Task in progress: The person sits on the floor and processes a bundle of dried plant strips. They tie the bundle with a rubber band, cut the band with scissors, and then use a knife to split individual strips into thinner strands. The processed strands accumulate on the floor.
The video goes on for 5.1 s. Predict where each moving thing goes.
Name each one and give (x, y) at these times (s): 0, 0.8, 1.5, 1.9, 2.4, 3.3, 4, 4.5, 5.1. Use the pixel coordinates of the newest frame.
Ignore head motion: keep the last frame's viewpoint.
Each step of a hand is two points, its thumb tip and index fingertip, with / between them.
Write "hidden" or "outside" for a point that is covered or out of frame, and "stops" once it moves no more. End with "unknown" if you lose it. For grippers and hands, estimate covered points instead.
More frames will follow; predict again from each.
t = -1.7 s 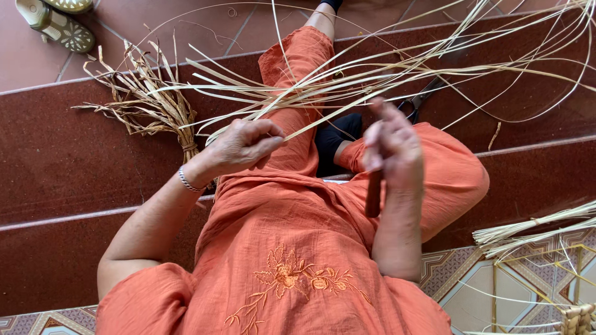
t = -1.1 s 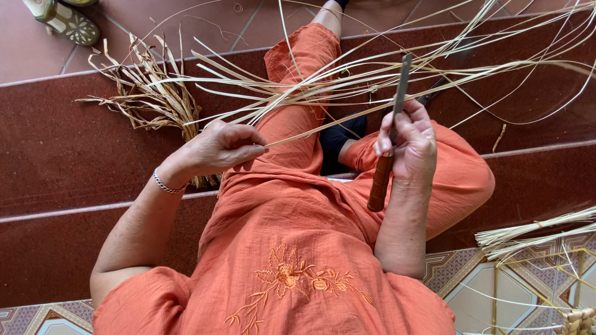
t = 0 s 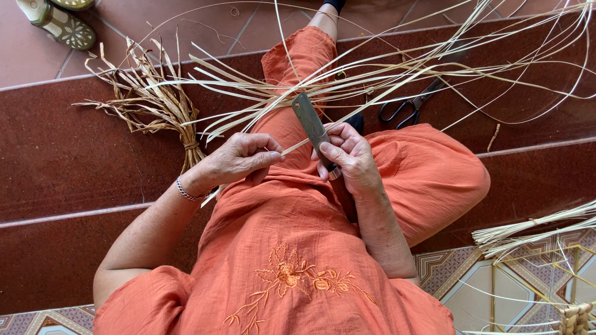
knife with wooden handle: (327, 158) (320, 172) (318, 169) (376, 149) (322, 159) (330, 141) (335, 131) (307, 138) (312, 139)
single long pale plant strip: (298, 146) (302, 154) (300, 152) (328, 122) (289, 128) (294, 140) (293, 126) (288, 120) (280, 127)
left hand: (277, 155)/(280, 161) (295, 159)/(302, 158) (291, 156)/(298, 157) (287, 152)/(293, 149) (269, 139)/(273, 149) (265, 157)/(270, 170) (245, 139)/(258, 135) (277, 128)/(285, 125) (255, 144)/(263, 139)
right hand: (324, 143)/(322, 133) (318, 154)/(336, 138) (316, 158)/(320, 139) (381, 128)/(384, 109) (319, 139)/(309, 120) (327, 122)/(324, 114) (338, 109)/(338, 104) (309, 117)/(307, 110) (309, 116)/(308, 111)

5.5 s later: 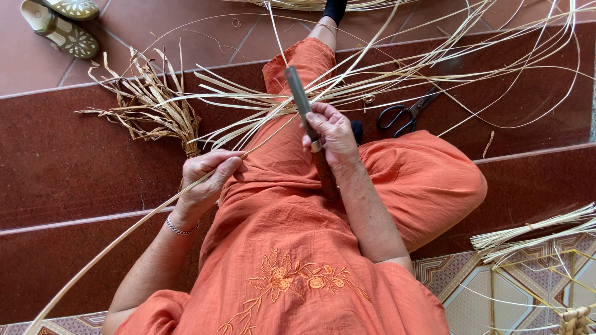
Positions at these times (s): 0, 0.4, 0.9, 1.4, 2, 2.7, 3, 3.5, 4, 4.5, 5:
knife with wooden handle: (313, 133) (318, 130) (307, 131) (303, 151) (313, 147) (339, 135) (321, 142) (318, 155) (321, 155) (330, 148) (318, 158)
single long pale plant strip: (272, 136) (268, 138) (268, 118) (279, 126) (286, 135) (284, 136) (287, 130) (294, 138) stops
left hand: (237, 162)/(245, 156) (225, 168)/(233, 161) (268, 174)/(272, 166) (285, 129)/(285, 120) (273, 144)/(270, 144) (242, 159)/(240, 158) (269, 153)/(268, 142) (286, 149)/(284, 146) (283, 155)/(280, 152) (270, 158)/(269, 155) (286, 152)/(285, 148)
right hand: (311, 115)/(308, 109) (318, 109)/(314, 100) (308, 112)/(306, 101) (298, 131)/(296, 123) (311, 127)/(310, 121) (338, 113)/(337, 107) (320, 121)/(321, 114) (314, 133)/(312, 127) (316, 134)/(315, 128) (327, 127)/(327, 120) (312, 136)/(311, 129)

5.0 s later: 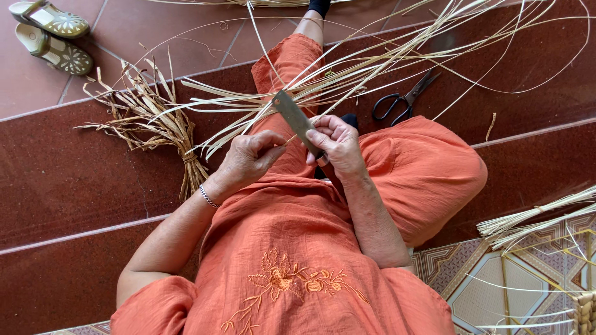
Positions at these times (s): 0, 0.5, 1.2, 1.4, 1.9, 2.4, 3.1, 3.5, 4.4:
knife with wooden handle: (317, 153) (325, 147) (344, 133) (351, 129) (318, 155) (339, 143) (338, 140) (307, 160) (333, 141)
single long pale plant strip: (292, 139) (294, 141) (297, 142) (297, 140) (283, 148) (289, 147) (284, 148) (292, 143) (292, 155)
left hand: (285, 149)/(284, 146) (279, 158)/(278, 155) (260, 172)/(259, 168) (256, 171)/(257, 169) (263, 168)/(262, 164) (255, 174)/(256, 170) (242, 174)/(246, 168) (283, 154)/(287, 149) (262, 183)/(262, 190)
right hand: (309, 132)/(308, 125) (319, 127)/(317, 122) (343, 113)/(343, 108) (350, 109)/(349, 101) (307, 139)/(304, 132) (332, 123)/(331, 118) (333, 120)/(333, 116) (301, 143)/(301, 139) (327, 125)/(327, 120)

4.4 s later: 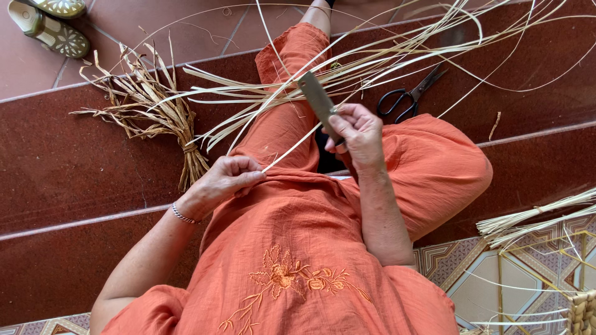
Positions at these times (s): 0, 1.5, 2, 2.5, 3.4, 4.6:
knife with wooden handle: (336, 134) (350, 129) (388, 119) (319, 150) (321, 154) (308, 110)
single long pale plant strip: (293, 147) (317, 151) (311, 158) (303, 142) (295, 154) (287, 147)
left hand: (262, 175)/(262, 182) (289, 167)/(300, 174) (254, 139)/(256, 151) (294, 144)/(300, 141) (280, 165)/(283, 173) (272, 173)/(272, 181)
right hand: (331, 117)/(331, 112) (352, 113)/(354, 105) (392, 101)/(392, 98) (318, 130)/(318, 124) (314, 135)/(312, 127) (306, 98)/(308, 58)

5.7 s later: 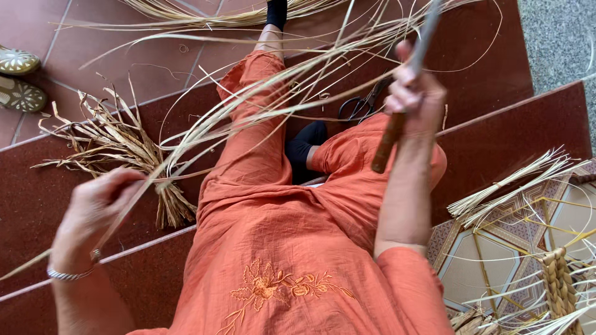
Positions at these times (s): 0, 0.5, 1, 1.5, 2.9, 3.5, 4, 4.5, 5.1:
knife with wooden handle: (407, 88) (423, 100) (349, 137) (293, 177) (304, 162) (310, 160) (297, 173) (311, 162) (320, 155)
single long pale plant strip: (270, 115) (287, 114) (270, 139) (278, 153) (277, 169) (281, 166) (272, 172) stops
loose bunch of long pale strips: (289, 76) (264, 79) stops
left hand: (144, 188)/(148, 180) (152, 197)/(155, 188) (257, 159)/(257, 164) (272, 163)/(278, 164) (260, 187)/(265, 189) (265, 185)/(268, 188) (262, 184)/(265, 188) (253, 194)/(255, 196) (242, 197)/(246, 196)
right hand: (420, 63)/(403, 49) (444, 82)/(432, 61) (350, 116)/(342, 98) (286, 164)/(280, 152) (296, 147)/(296, 140) (301, 144)/(300, 137) (289, 158)/(289, 152) (304, 146)/(303, 139) (313, 138)/(314, 132)

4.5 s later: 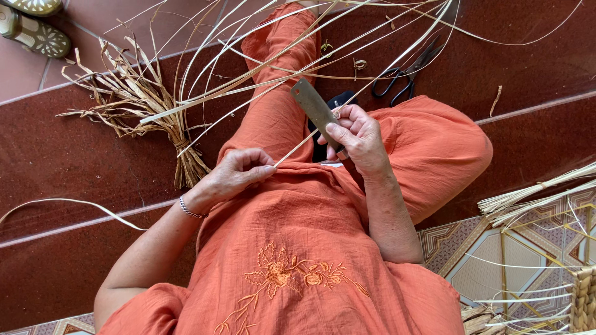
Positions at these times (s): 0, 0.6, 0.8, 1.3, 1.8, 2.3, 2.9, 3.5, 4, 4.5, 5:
knife with wooden handle: (336, 142) (347, 136) (327, 145) (328, 147) (344, 139) (330, 146) (365, 134) (380, 128) (396, 122) (418, 113) (448, 105)
single long pale plant strip: (297, 147) (297, 146) (302, 143) (302, 144) (299, 146) (305, 141) (306, 136) (304, 132) (315, 130) (313, 113) (267, 86)
left hand: (272, 170)/(274, 172) (260, 172)/(264, 171) (288, 156)/(293, 153) (287, 159)/(291, 161) (269, 169)/(274, 170) (297, 148)/(298, 149) (253, 167)/(253, 167) (233, 164)/(237, 161) (240, 165)/(243, 161) (201, 157)/(203, 149) (160, 128)/(160, 122)
right hand: (330, 124)/(331, 117) (342, 117)/(344, 110) (325, 127)/(326, 119) (323, 130)/(326, 123) (340, 123)/(343, 115) (326, 129)/(328, 121) (365, 113)/(369, 105) (387, 105)/(389, 99) (401, 98)/(404, 92) (428, 89)/(432, 78) (472, 87)/(472, 84)

